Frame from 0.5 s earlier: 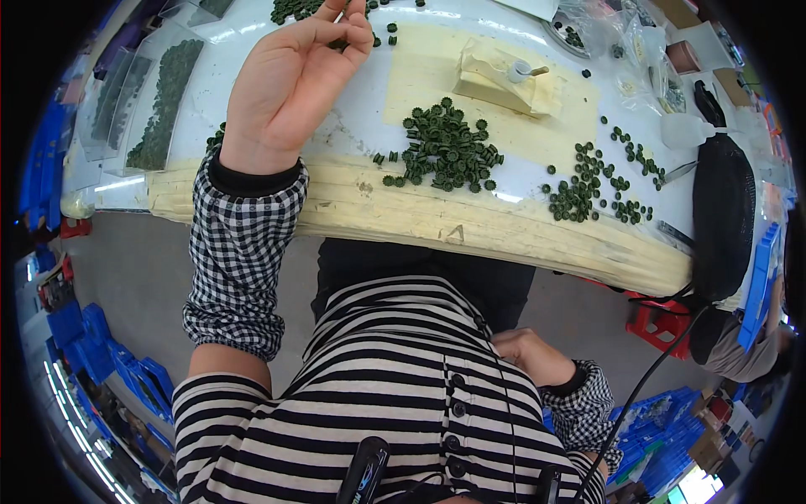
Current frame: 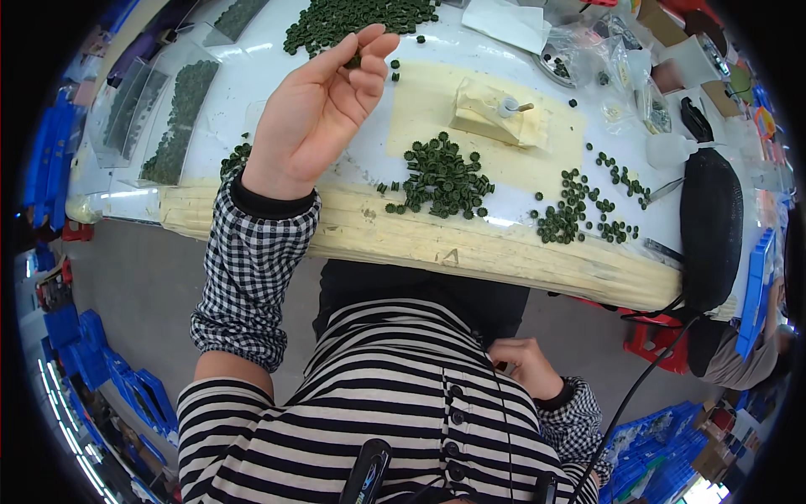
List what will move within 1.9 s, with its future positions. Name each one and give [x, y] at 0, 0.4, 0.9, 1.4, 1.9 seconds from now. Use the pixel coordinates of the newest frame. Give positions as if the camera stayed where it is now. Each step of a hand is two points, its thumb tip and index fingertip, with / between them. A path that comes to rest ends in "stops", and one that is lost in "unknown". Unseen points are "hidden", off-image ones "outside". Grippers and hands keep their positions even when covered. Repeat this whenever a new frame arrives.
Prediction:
small dark green cap: [354, 60] [400, 69] [471, 90] [464, 106] [484, 124]
thin wooden applicator stick: [524, 107] [524, 107] [524, 107] [524, 116] [548, 114]
left hand: [345, 37]/[380, 27] [395, 77]/[434, 79] [450, 74]/[484, 88] [441, 94]/[472, 91] [460, 117]/[488, 111]
right hand: [490, 371]/[492, 361] [528, 338]/[533, 328] [581, 105]/[587, 91] [528, 128]/[534, 108] [555, 112]/[554, 101]

